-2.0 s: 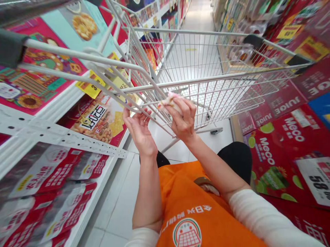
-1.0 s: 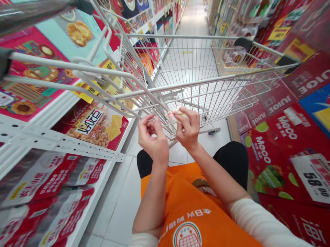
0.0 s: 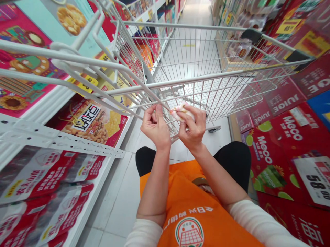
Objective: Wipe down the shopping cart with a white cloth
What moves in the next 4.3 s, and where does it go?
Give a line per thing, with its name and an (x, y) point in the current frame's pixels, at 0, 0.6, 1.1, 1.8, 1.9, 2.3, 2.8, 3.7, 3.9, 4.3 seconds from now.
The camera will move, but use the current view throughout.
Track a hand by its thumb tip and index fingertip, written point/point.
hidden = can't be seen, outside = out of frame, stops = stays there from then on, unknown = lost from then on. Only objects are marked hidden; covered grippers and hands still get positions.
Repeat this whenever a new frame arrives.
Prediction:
white cloth: (180, 111) (176, 113) (172, 117) (160, 107) (164, 112) (163, 116) (170, 126) (167, 132) (170, 134) (170, 134)
wire shopping cart: (178, 75) (175, 76) (177, 77) (173, 78) (172, 78) (173, 79) (175, 81) (177, 82) (179, 83) (181, 83)
left hand: (160, 104)/(160, 108) (157, 107)/(157, 113) (129, 120)/(132, 116) (140, 119)/(145, 117) (141, 119)/(145, 117) (143, 120)/(147, 117) (148, 123)/(153, 121) (152, 124)/(154, 121) stops
right hand: (187, 119)/(177, 114) (183, 121)/(173, 116) (172, 121)/(167, 117) (158, 124)/(151, 115) (159, 127)/(152, 118) (163, 129)/(156, 121) (169, 133)/(162, 126) (165, 142)/(159, 138) (168, 141)/(161, 138) (169, 142)/(163, 139)

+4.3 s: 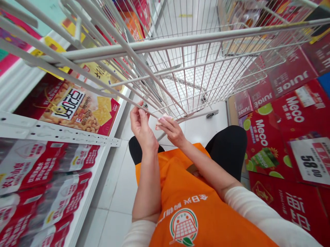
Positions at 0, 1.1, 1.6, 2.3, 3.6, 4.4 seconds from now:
white cloth: (164, 121) (176, 117) (171, 117) (169, 111) (169, 123) (168, 123)
wire shopping cart: (173, 52) (177, 53) (180, 52) (180, 51) (179, 53) (178, 54)
left hand: (141, 110)/(144, 106) (147, 114)/(146, 113) (141, 114)/(141, 115) (136, 114)/(138, 116) (139, 114)/(141, 117) (140, 115)/(142, 118)
right hand: (164, 129)/(157, 126) (175, 121)/(171, 116) (177, 123)/(169, 117) (173, 120)/(167, 116) (170, 127)/(167, 122) (168, 127)/(165, 124)

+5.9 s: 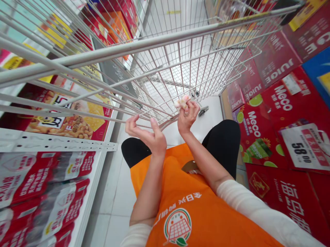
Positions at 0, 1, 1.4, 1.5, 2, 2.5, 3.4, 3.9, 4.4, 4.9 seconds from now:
white cloth: (184, 103) (164, 99) (165, 77) (169, 93) (165, 98) (168, 77) (170, 78) (173, 76) (173, 91) (179, 85)
wire shopping cart: (161, 51) (153, 55) (148, 57) (145, 61) (136, 66) (132, 57) (133, 56) (132, 60) (132, 60) (137, 55)
left hand: (150, 121)/(138, 116) (157, 112)/(154, 110) (149, 116)/(141, 107) (148, 117)/(135, 105) (139, 119)/(119, 102) (147, 106)/(127, 92) (149, 100)/(145, 107) (143, 103)/(137, 111) (153, 103)/(133, 90) (173, 83)/(162, 70)
right hand: (183, 108)/(185, 102) (165, 111)/(160, 105) (162, 100)/(155, 93) (164, 105)/(157, 100) (163, 105)/(155, 100) (165, 96)/(158, 91) (169, 92)/(164, 89) (172, 92)/(167, 88) (172, 97)/(169, 93) (178, 94)/(174, 89)

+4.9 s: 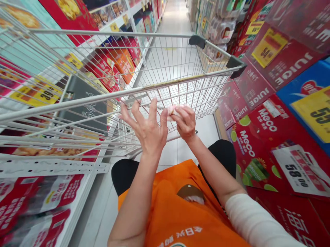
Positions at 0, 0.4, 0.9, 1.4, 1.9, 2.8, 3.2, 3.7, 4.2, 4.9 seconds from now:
white cloth: (173, 110) (176, 109) (182, 96) (189, 104) (197, 103) (216, 87) (218, 90) (222, 91) (233, 78) (219, 94)
wire shopping cart: (134, 91) (139, 91) (143, 89) (149, 89) (153, 87) (157, 85) (163, 82) stops
left hand: (165, 111)/(156, 101) (162, 112)/(157, 99) (160, 112)/(156, 100) (159, 111)/(157, 99) (160, 112)/(155, 99) (160, 114)/(151, 99) (203, 110)/(203, 94) (199, 105)/(196, 90) (196, 106)/(196, 92) (193, 112)/(198, 93)
right hand: (172, 118)/(168, 114) (176, 117)/(171, 113) (182, 108)/(177, 105) (188, 108)/(185, 106) (197, 107)/(192, 104) (217, 94)/(211, 93) (221, 92)/(214, 93) (226, 92)/(220, 92) (234, 88)/(231, 79) (218, 101)/(215, 94)

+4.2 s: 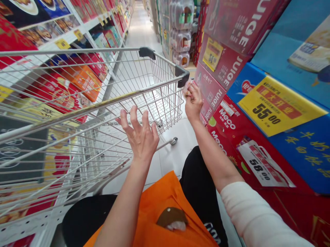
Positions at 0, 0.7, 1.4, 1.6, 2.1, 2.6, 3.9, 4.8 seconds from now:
white cloth: (188, 89) (179, 106) (168, 112) (158, 120) (161, 118) (149, 121) (116, 145) (103, 171)
wire shopping cart: (98, 108) (99, 109) (93, 112) (92, 113) (92, 113) (93, 113) (76, 119) (49, 135)
left hand: (153, 126)/(148, 112) (152, 132)/(151, 112) (120, 155)/(99, 146) (117, 162)/(96, 151) (122, 160)/(103, 150) (125, 157)/(111, 147) (30, 212)/outside (32, 216)/outside
right hand: (191, 98)/(186, 91) (180, 113)/(176, 107) (169, 121)/(164, 113) (161, 124)/(155, 120) (161, 126)/(157, 119) (149, 130)/(146, 122) (117, 155)/(111, 145) (108, 179)/(97, 177)

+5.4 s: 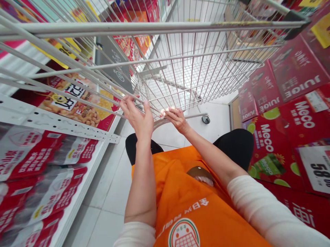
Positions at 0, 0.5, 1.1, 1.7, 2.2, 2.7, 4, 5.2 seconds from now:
white cloth: (166, 113) (169, 113) (182, 102) (182, 96) (191, 97) (196, 100) (218, 91) (234, 81)
wire shopping cart: (165, 55) (166, 53) (167, 48) (176, 48) (177, 46) (178, 46) (185, 46) (178, 44)
left hand: (147, 104)/(139, 98) (145, 105)/(137, 97) (176, 97)/(176, 92) (172, 95)/(176, 93) (172, 98)/(174, 95) (191, 100)/(182, 91) (200, 96)/(191, 88) (197, 97)/(189, 88)
right hand: (168, 119)/(163, 117) (172, 117)/(168, 116) (182, 110)/(177, 108) (186, 104)/(180, 101) (192, 102)/(187, 103) (196, 102)/(192, 104) (223, 89)/(214, 93) (235, 83)/(229, 87)

